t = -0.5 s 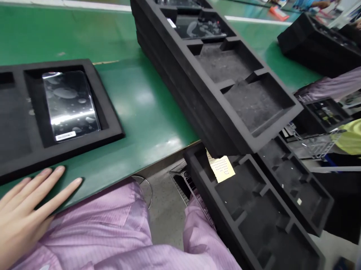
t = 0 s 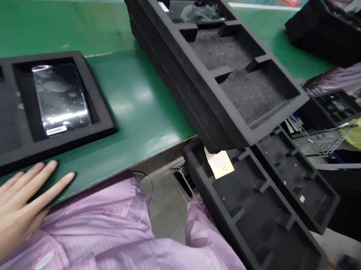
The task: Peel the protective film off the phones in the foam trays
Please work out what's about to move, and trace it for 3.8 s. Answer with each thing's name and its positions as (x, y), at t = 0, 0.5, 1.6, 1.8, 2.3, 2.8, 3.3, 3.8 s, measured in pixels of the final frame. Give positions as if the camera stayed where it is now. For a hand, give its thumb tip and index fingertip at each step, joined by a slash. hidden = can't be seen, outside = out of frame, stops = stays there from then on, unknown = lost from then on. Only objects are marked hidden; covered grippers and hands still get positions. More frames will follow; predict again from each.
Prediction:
black smartphone: (61, 98) (61, 98) (24, 76) outside outside outside outside outside

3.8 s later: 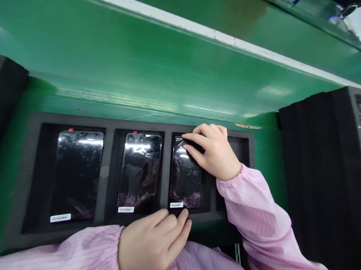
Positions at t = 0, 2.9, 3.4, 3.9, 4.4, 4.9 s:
black smartphone: (186, 173) (195, 169) (188, 179) (194, 177) (196, 183) (186, 175)
black smartphone: (140, 173) (140, 173) (140, 173) (142, 175) (130, 178) (139, 173)
right hand: (185, 143)/(182, 137) (191, 176)/(195, 173) (182, 189)/(207, 165) (208, 180)/(227, 147) (194, 180)/(193, 154) (194, 174)/(196, 148)

